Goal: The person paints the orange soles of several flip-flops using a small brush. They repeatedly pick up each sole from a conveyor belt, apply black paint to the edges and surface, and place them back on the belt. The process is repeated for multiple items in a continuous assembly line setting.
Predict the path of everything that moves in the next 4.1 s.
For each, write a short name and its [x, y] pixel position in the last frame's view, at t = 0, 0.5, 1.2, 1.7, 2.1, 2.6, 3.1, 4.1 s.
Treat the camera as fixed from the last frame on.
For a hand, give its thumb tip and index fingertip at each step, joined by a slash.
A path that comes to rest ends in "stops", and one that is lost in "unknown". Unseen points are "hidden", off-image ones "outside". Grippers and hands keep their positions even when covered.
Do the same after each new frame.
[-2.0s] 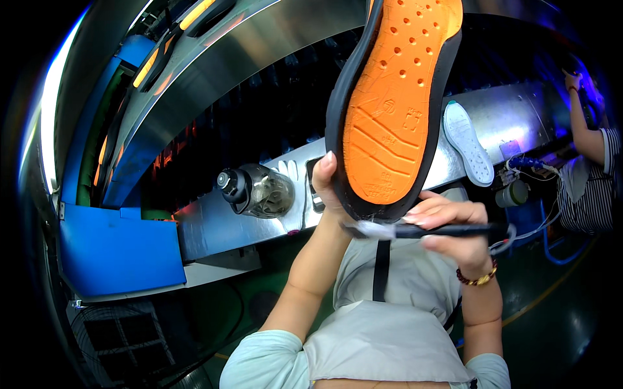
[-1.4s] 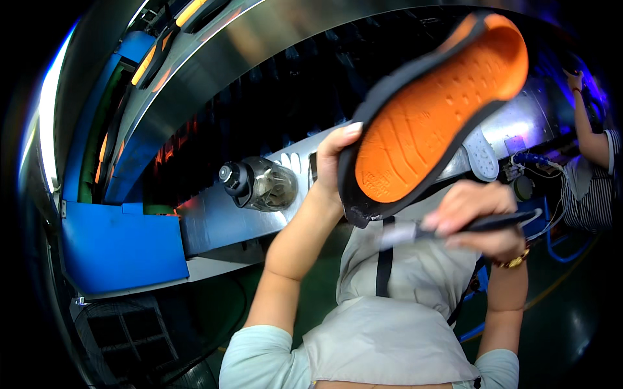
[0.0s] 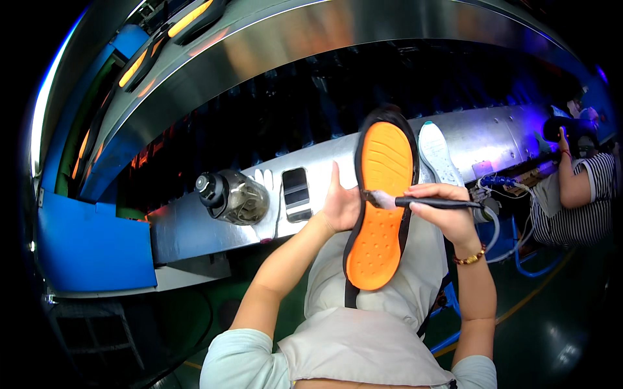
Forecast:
orange and black shoe sole: [382, 197] [380, 202] [362, 191] [325, 164] [311, 152] [382, 129] [399, 201] [366, 225]
black-handled brush with hose: [421, 202] [421, 191] [406, 226] [417, 228] [419, 253] [413, 245] [421, 249] [457, 240]
left hand: [333, 160]/[385, 171] [343, 170]/[392, 184] [310, 171]/[359, 159] [266, 163]/[314, 126] [251, 153]/[301, 113] [316, 173]/[360, 161] [366, 186]/[380, 203] [315, 212]/[329, 224]
right hand: [415, 210]/[413, 197] [415, 193]/[415, 181] [392, 233]/[391, 221] [403, 246]/[402, 234] [415, 259]/[412, 248] [415, 256]/[412, 240] [417, 263]/[410, 257] [450, 247]/[444, 240]

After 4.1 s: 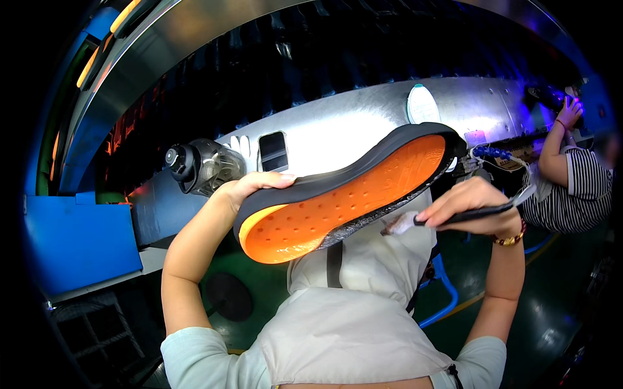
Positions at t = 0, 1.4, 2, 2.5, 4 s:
orange and black shoe sole: [349, 194] outside outside outside hidden
orange and black shoe sole: hidden hidden hidden outside [365, 168]
black-handled brush with hose: [450, 218] [454, 159] [450, 175] [466, 164] [417, 127]
left hand: [290, 181]/[308, 193] outside outside outside [296, 128]/[353, 110]
right hand: [441, 224]/[435, 216] [462, 164]/[459, 155] [452, 180]/[453, 171] [468, 168]/[471, 160] [394, 145]/[391, 130]

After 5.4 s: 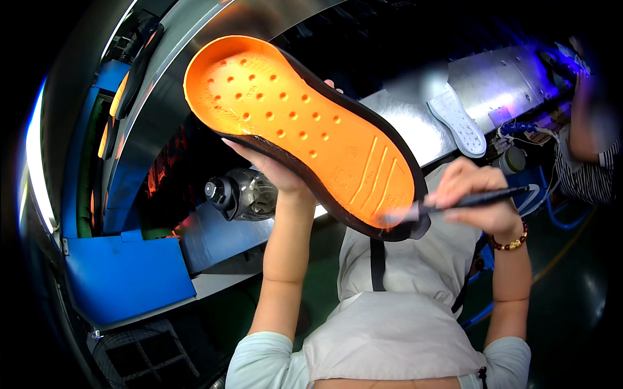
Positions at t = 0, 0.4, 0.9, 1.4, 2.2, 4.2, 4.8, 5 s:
orange and black shoe sole: [307, 134] [313, 104] [339, 85] [351, 92] [412, 148] [376, 141] [381, 145] [358, 132]
black-handled brush with hose: [453, 202] [444, 192] [407, 235] [425, 205] [442, 205] [406, 182] [441, 169] [445, 195]
left hand: [222, 141]/[283, 77] [221, 113]/[281, 55] [285, 159]/[326, 117] [289, 149]/[325, 110] [357, 142]/[389, 148] [337, 125]/[374, 118] [318, 135]/[369, 111] [292, 138]/[332, 101]
right hand: [440, 217]/[437, 204] [451, 204]/[447, 188] [409, 232]/[409, 216] [419, 206]/[412, 193] [432, 222]/[419, 215] [404, 174]/[404, 169] [429, 181]/[422, 167] [433, 205]/[427, 193]

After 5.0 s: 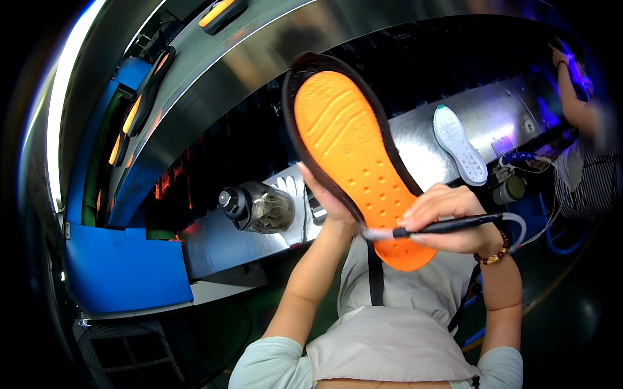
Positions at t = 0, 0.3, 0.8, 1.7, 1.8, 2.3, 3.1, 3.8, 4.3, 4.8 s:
orange and black shoe sole: [358, 163] [334, 154] [347, 140] [411, 205] [404, 207] [391, 216] [385, 206] [401, 141] outside outside
black-handled brush with hose: [433, 228] [442, 244] [445, 212] [447, 253] [444, 231] [462, 227] [482, 208] [504, 184] [482, 157] [466, 141]
left hand: [298, 164]/[338, 131] [271, 160]/[304, 117] [274, 150]/[326, 112] [402, 182]/[409, 197] [398, 177]/[408, 196] [380, 189]/[388, 203] [337, 199]/[359, 204] [345, 129]/[377, 125] [418, 96]/[417, 74] [347, 210]/[319, 194]
right hand: [422, 236]/[416, 225] [428, 249]/[424, 241] [448, 222]/[444, 208] [438, 260]/[430, 257] [440, 249]/[433, 246] [459, 232]/[451, 226] [476, 218]/[470, 208] [510, 192]/[503, 184] [489, 161]/[487, 155] [480, 147]/[467, 144]

